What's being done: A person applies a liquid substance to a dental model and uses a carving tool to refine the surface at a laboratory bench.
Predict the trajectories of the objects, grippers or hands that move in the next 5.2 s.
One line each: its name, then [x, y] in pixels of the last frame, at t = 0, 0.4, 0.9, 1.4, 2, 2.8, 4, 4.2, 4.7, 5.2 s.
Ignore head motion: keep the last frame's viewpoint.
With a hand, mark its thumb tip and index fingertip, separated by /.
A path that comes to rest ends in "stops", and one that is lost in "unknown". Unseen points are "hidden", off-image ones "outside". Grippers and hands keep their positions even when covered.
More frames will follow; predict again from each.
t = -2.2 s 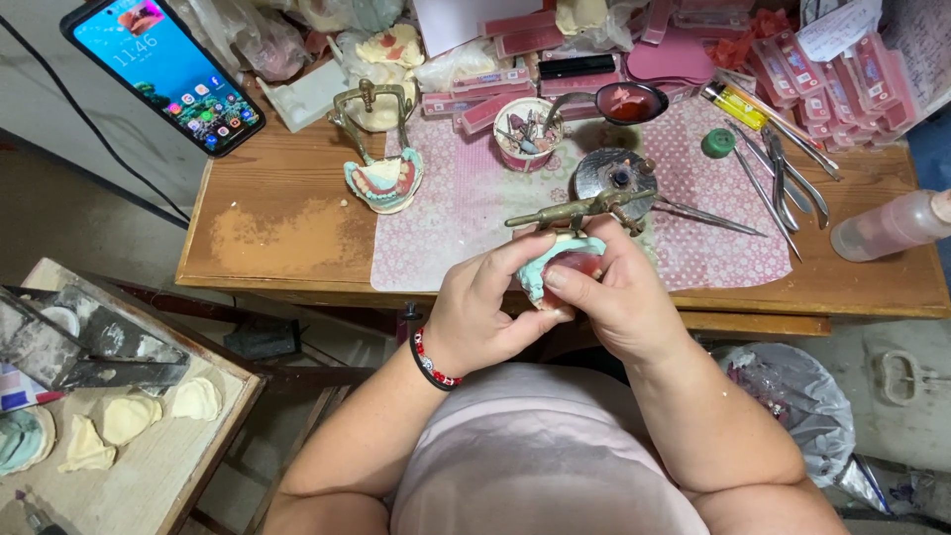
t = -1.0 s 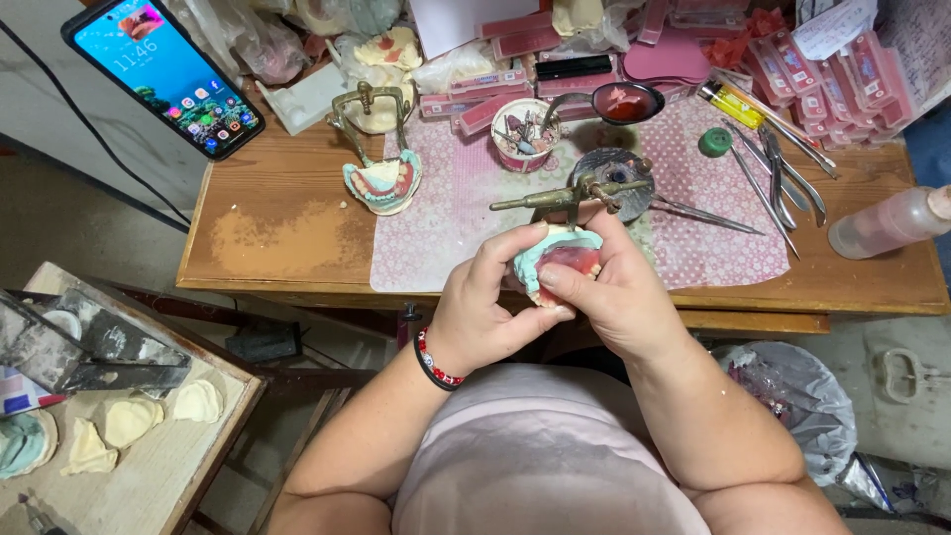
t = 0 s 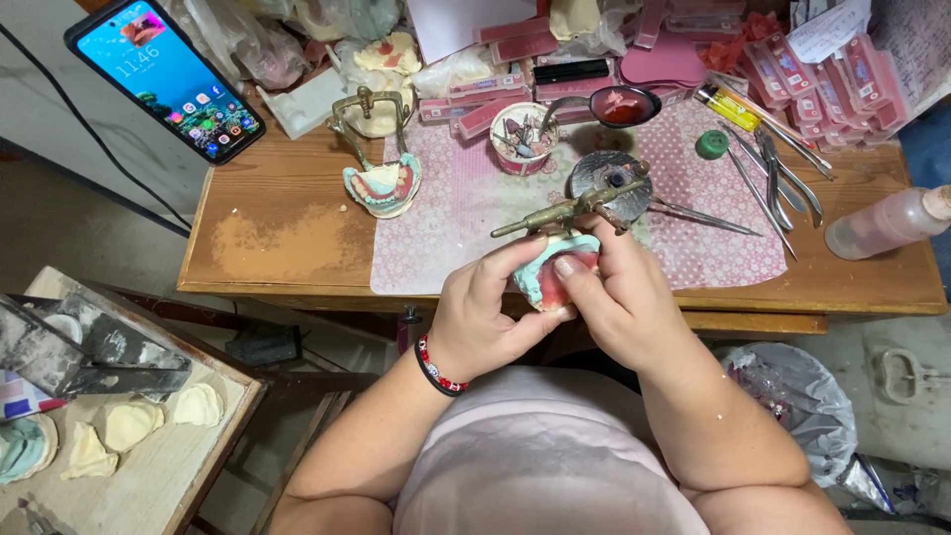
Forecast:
right hand: [562, 264]/[564, 241] [574, 255]/[560, 251] [591, 267]/[554, 253] [582, 262]/[564, 257] [560, 265]/[552, 230] [551, 269]/[561, 231] [558, 277]/[565, 228] [562, 277]/[566, 232] [566, 276]/[567, 233] [575, 269]/[566, 243]

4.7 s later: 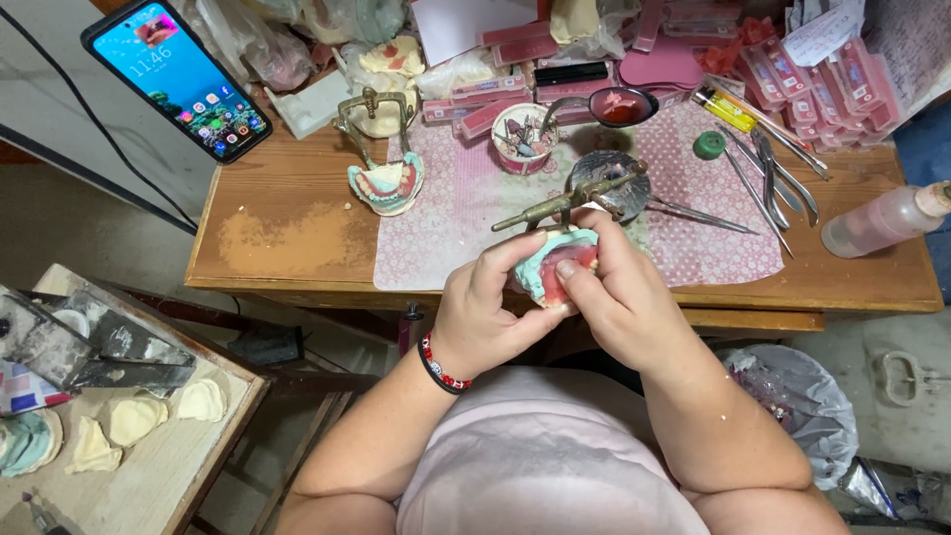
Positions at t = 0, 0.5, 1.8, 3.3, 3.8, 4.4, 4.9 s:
left hand: [563, 300]/[538, 237] [564, 302]/[539, 237] [567, 326]/[547, 249] [569, 336]/[550, 241] [577, 311]/[553, 235] stops
right hand: [565, 271]/[567, 230] [575, 265]/[566, 239] [587, 285]/[561, 238] [604, 284]/[580, 240] [594, 263]/[571, 241] [579, 261]/[568, 248] [565, 260]/[561, 235]

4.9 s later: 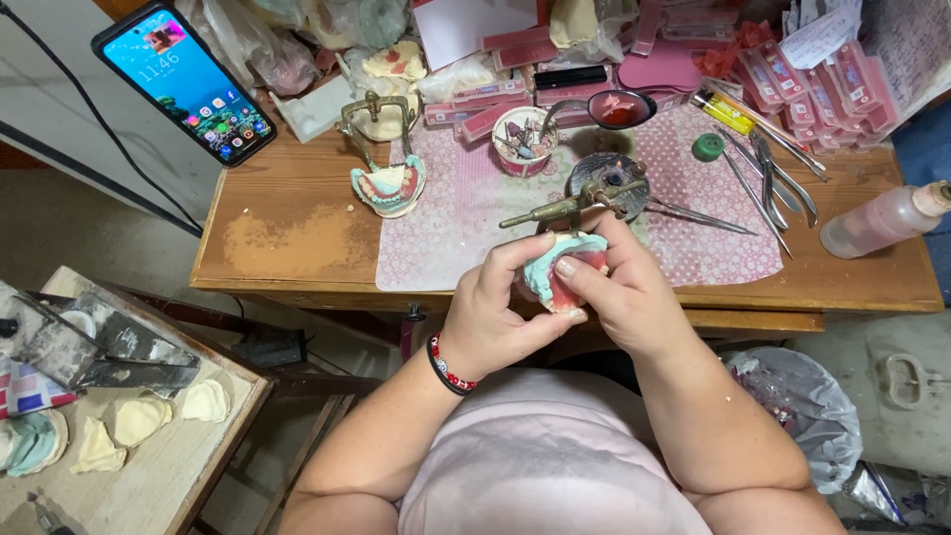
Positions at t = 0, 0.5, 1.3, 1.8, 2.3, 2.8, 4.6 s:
upper denture model on brass articulator: [563, 259] [563, 259] [563, 256] [559, 252] [538, 241] [520, 234] [489, 192]
left hand: [576, 307]/[547, 235] [572, 307]/[546, 234] [570, 310]/[543, 236] [566, 305]/[539, 230] [562, 298]/[516, 209] [541, 287]/[492, 212] [503, 234]/[477, 168]
right hand: [563, 261]/[559, 236] [559, 264]/[558, 229] [553, 274]/[562, 229] [560, 277]/[569, 224] [705, 210]/[702, 181] outside/[947, 323] outside

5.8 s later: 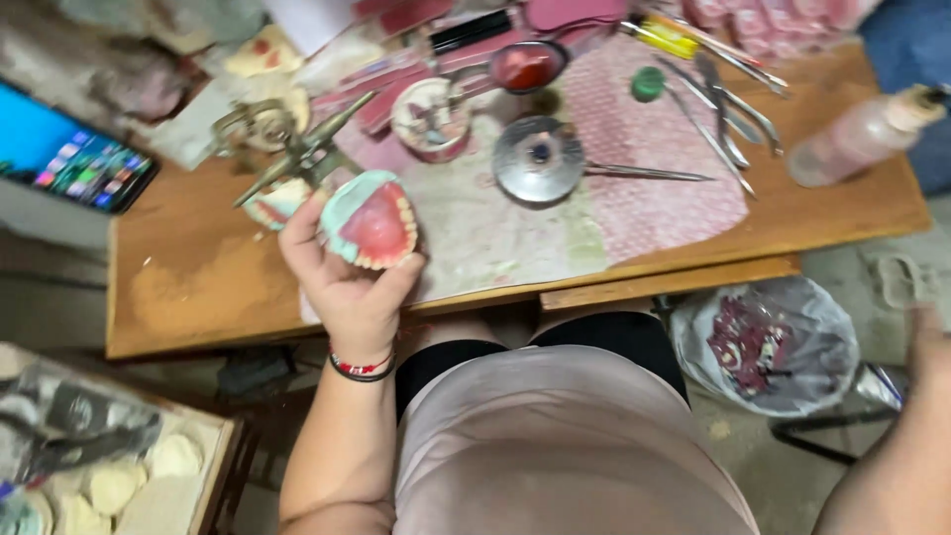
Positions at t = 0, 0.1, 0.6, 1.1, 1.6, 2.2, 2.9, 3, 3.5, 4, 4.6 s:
upper denture model on brass articulator: [361, 211] [352, 228] [312, 254] [333, 257] [339, 261] [400, 255] [440, 240] [450, 240] [467, 250] [469, 256] [483, 273]
metal wax carving tool: [639, 171] [639, 171] [639, 171] [639, 171] [639, 171] [639, 171] [639, 171] [639, 171] [660, 211] [701, 212] [588, 263]
left hand: [417, 259]/[320, 202] [407, 273]/[314, 218] [373, 287]/[257, 257] [386, 293]/[279, 254] [393, 295]/[302, 267] [445, 306]/[356, 248] [483, 298]/[406, 224] [488, 300]/[414, 223] [497, 318]/[432, 229] [498, 326]/[435, 232] [507, 339]/[440, 247]
right hand: [921, 293]/[914, 333] [910, 317]/[899, 327] [374, 385]/[365, 303] [503, 346]/[518, 269] [889, 314]/[905, 371] [879, 311]/[897, 274] [917, 296]/outside [844, 266]/[883, 249] [695, 218]/[683, 226] [650, 244]/[688, 221] [539, 293]/[573, 267]

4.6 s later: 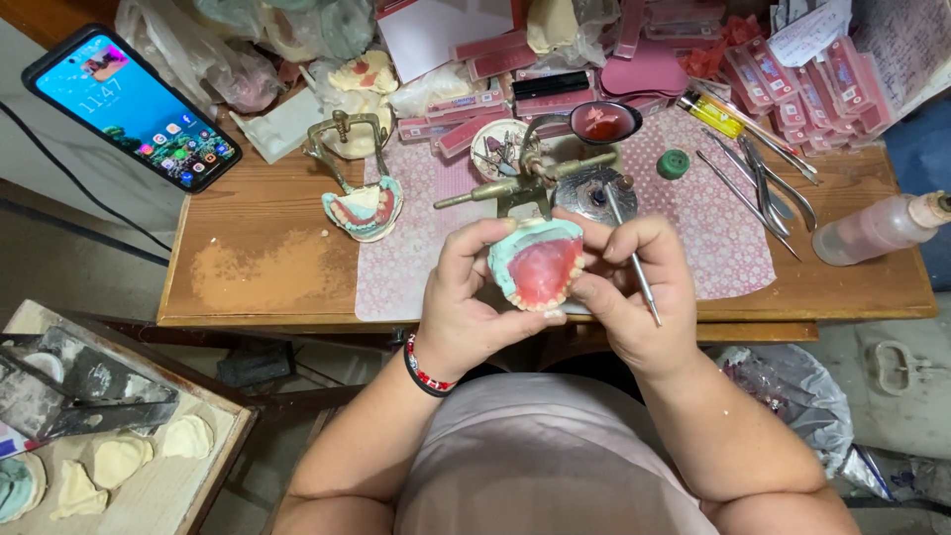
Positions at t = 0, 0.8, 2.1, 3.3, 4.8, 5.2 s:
upper denture model on brass articulator: [535, 254] [538, 270] [514, 196] [515, 201] [516, 207] [519, 217]
metal wax carving tool: [633, 256] [632, 247] [680, 198] [679, 196] [675, 184] [670, 188]
left hand: [549, 318]/[498, 226] [538, 309]/[548, 221] [542, 250]/[500, 143] [548, 241]/[509, 155] [545, 248]/[507, 163] [547, 256]/[511, 169]
right hand: [585, 278]/[620, 258] [579, 276]/[617, 261] [691, 200]/[673, 190] [694, 188]/[674, 189] [693, 177]/[671, 177] [698, 181]/[674, 181]

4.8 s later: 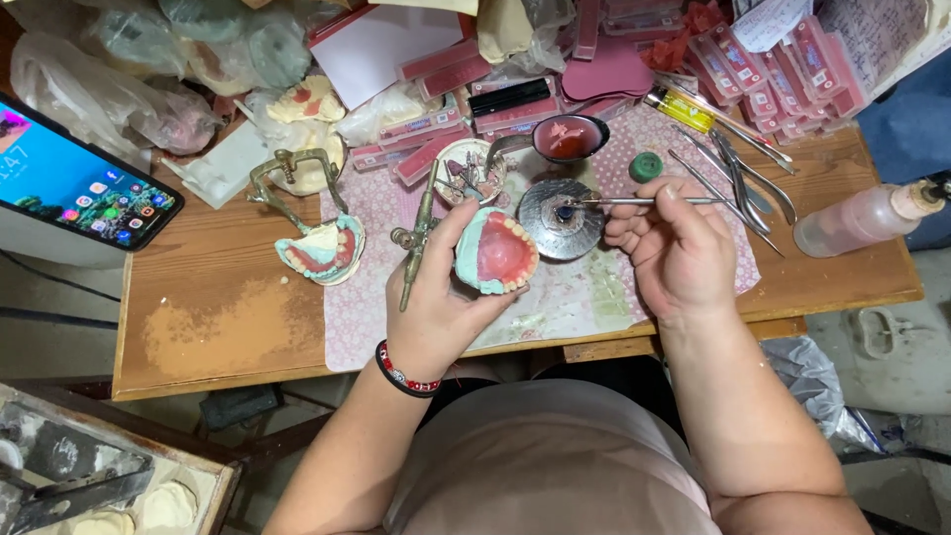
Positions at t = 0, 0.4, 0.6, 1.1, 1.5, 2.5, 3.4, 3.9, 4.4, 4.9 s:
upper denture model on brass articulator: [486, 250] [491, 261] [495, 265] [486, 269] [485, 268] [486, 256] [482, 261] [477, 259] stops
metal wax carving tool: [651, 201] [647, 207] [639, 252] [588, 293] [605, 322] [659, 159] [597, 299] [564, 368] [548, 378] [555, 351]
left hand: [521, 287]/[471, 205] [525, 295]/[475, 213] [526, 294]/[478, 219] [528, 292]/[478, 223] [524, 293]/[478, 227] [516, 284]/[467, 213] [514, 288]/[455, 216] [510, 288]/[448, 216] [511, 290]/[441, 207] [505, 290]/[441, 210]
right hand: [669, 192]/[646, 193] [674, 198]/[650, 199] [659, 244]/[636, 244] [591, 292]/[572, 287] [599, 324]/[584, 314] [685, 147]/[660, 152] [601, 294]/[575, 295] [558, 383]/[546, 359] [539, 388]/[528, 368] [553, 366]/[540, 347]

